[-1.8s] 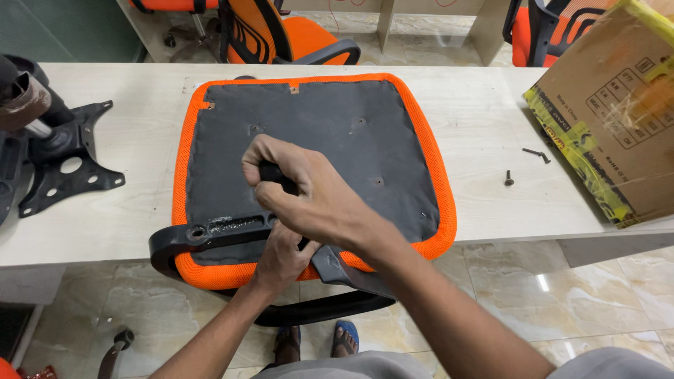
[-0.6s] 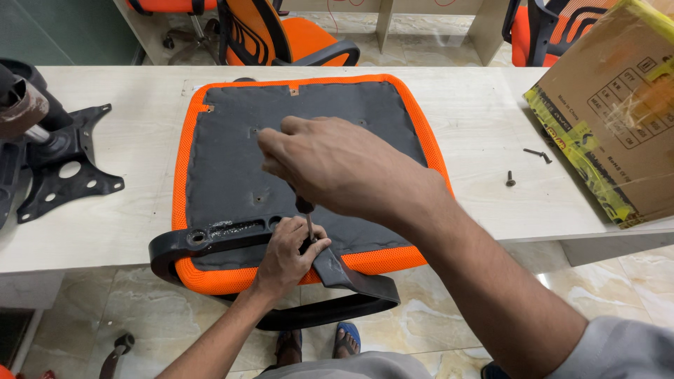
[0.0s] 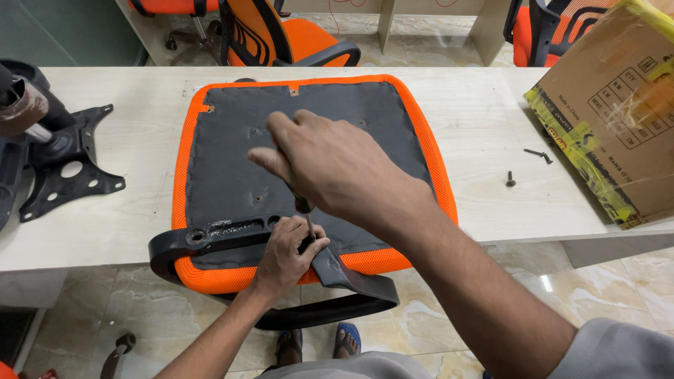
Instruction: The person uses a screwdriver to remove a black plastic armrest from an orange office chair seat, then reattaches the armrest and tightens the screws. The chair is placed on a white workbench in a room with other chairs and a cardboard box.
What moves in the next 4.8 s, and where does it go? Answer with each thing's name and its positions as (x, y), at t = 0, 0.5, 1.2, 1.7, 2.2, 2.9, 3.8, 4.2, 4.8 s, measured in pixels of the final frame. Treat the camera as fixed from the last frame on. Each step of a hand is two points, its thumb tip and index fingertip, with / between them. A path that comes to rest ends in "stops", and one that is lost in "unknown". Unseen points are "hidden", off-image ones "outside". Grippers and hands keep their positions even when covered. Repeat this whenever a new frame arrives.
black-handled screwdriver: (302, 205) (295, 214) (283, 191) (295, 199) (306, 206) (308, 211) (308, 223) (276, 169) (298, 212)
right hand: (270, 160)/(299, 159) (228, 148)/(230, 158) (238, 177)/(261, 197) (273, 156)/(257, 143) (271, 153)/(292, 145) (272, 165)/(289, 155) (281, 165)/(258, 161) (238, 159)/(253, 152) (238, 168)/(229, 169)

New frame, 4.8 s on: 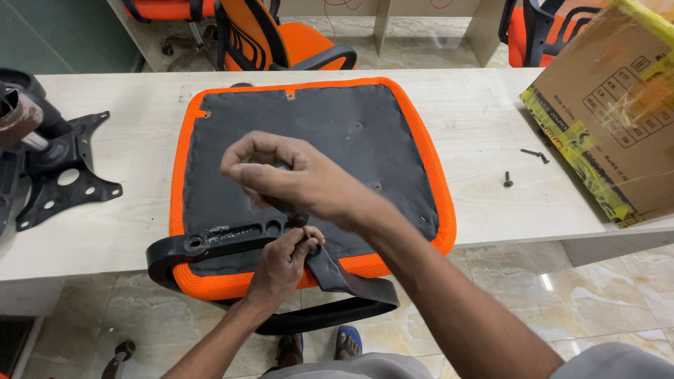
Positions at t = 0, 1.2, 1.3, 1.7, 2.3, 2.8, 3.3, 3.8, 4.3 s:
black-handled screwdriver: (295, 216) (290, 192) (295, 191) (276, 207) (302, 193) (337, 182) (386, 227) (344, 209) (344, 209)
left hand: (318, 245)/(316, 242) (321, 235)/(320, 229) (321, 235)/(319, 232) (322, 246)/(322, 242) (326, 253)/(325, 241) (314, 247)/(321, 240) (313, 245)/(311, 229) (309, 235)/(305, 230) (312, 220)/(309, 218)
right hand: (233, 172)/(225, 174) (235, 123)/(228, 149) (256, 108)/(257, 120) (222, 174)/(227, 198) (264, 127)/(259, 156) (331, 87)/(315, 115) (305, 204)/(307, 177) (305, 221)/(299, 213) (314, 244)/(320, 232)

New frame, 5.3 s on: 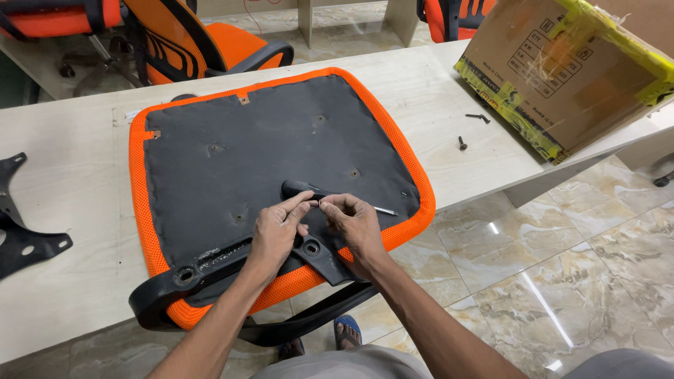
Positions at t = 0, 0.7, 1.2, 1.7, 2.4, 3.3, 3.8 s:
black plastic armrest: (236, 256) (236, 256) (241, 254) (235, 266) (213, 270) (230, 255) (202, 301)
dark screw with washer: (314, 203) (302, 205) (421, 157) (421, 157) (415, 161) stops
left hand: (309, 202)/(312, 191) (301, 202)/(306, 193) (313, 207)/(311, 206) (303, 211)/(297, 212) (261, 218)/(258, 212) (197, 291)/(150, 280) (144, 351)/(102, 354)
right hand: (323, 204)/(321, 205) (302, 201)/(300, 204) (421, 158)/(425, 155) (419, 159)/(417, 158) (381, 191)/(377, 184) (324, 302)/(327, 260) (307, 336)/(304, 315)

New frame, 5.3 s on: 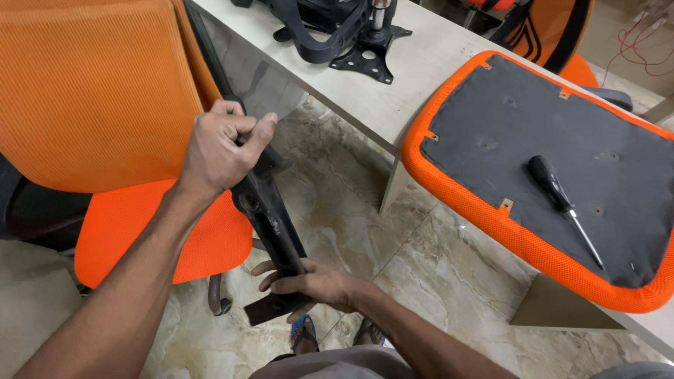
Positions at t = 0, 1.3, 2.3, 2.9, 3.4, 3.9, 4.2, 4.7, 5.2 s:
black-handled screwdriver: (562, 204) (562, 204) (562, 204) (562, 204) (562, 204) (562, 204) (580, 196) (634, 196) outside
black plastic armrest: (265, 216) (157, 162) (157, 156) (137, 153) (139, 174) (139, 174) hidden hidden hidden
left hand: (275, 120)/(242, 153) (149, 136)/(173, 103) (167, 130)/(171, 110) (194, 132)/(190, 110) (313, 199)/(330, 184) (441, 167)/(451, 154) (505, 181)/(511, 152) (588, 212)/(596, 188) outside
right hand: (274, 289)/(257, 274) (214, 156)/(225, 140) (239, 159)/(239, 156) (250, 160)/(249, 160) (324, 190)/(319, 186) (496, 177)/(499, 172) (576, 209)/(606, 206) (635, 216)/(636, 221) outside

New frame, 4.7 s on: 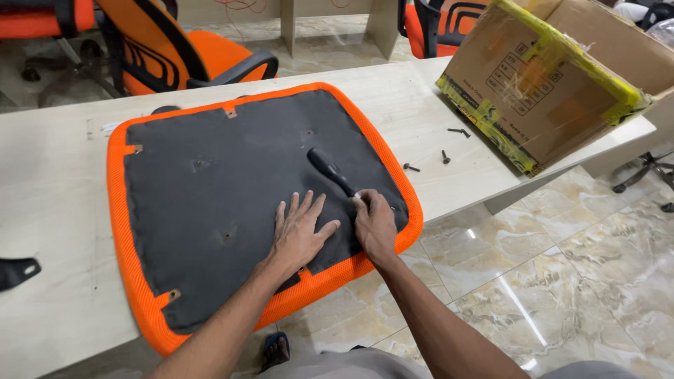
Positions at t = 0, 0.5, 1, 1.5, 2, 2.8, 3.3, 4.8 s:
black-handled screwdriver: (343, 184) (416, 131) (398, 123) stops
dark screw with washer: (411, 167) (411, 167) (411, 167) hidden hidden (460, 132) (458, 137) (458, 137)
left hand: (337, 224)/(320, 194) (396, 159)/(379, 140) (396, 152)/(388, 149) (395, 146)/(390, 146) (392, 146)/(388, 147) (393, 147)/(389, 147) (391, 143)/(382, 133) (177, 275)/(150, 320)
right hand: (358, 198)/(361, 196) (427, 145)/(423, 140) (411, 132)/(408, 122) (429, 156)/(429, 152) (450, 141)/(450, 129) (445, 144)/(443, 132) (403, 156)/(398, 150) (380, 187)/(395, 180)

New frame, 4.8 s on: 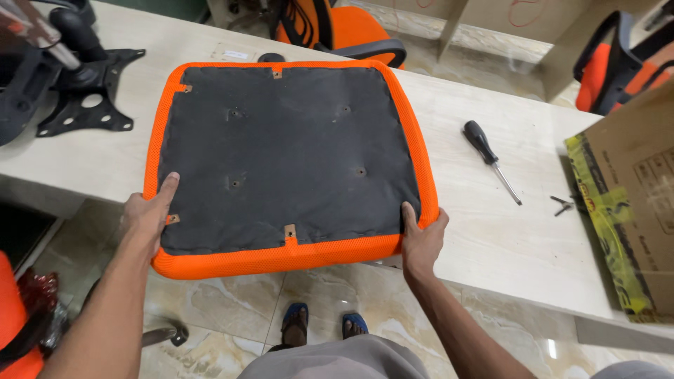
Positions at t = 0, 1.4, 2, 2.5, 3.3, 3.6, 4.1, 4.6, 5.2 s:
orange chair seat with black underside: (292, 160) (276, 167) (282, 168) (290, 153) (284, 136) (272, 136) (281, 164) (283, 173) (283, 178)
left hand: (177, 178)/(150, 202) (183, 228)/(156, 254) (183, 225)/(166, 244) (258, 234)/(244, 258) (164, 179)/(162, 184) (167, 214)/(161, 227) (240, 265)/(250, 270) (256, 248)/(262, 255) (194, 241)/(212, 242)
right hand: (405, 204)/(433, 207) (398, 154)/(403, 154) (404, 166)/(434, 168) (366, 177)/(401, 166) (355, 229)/(385, 217) (376, 194)/(400, 192) (365, 201)/(407, 202) (375, 220)/(403, 211) (395, 231)/(409, 227)

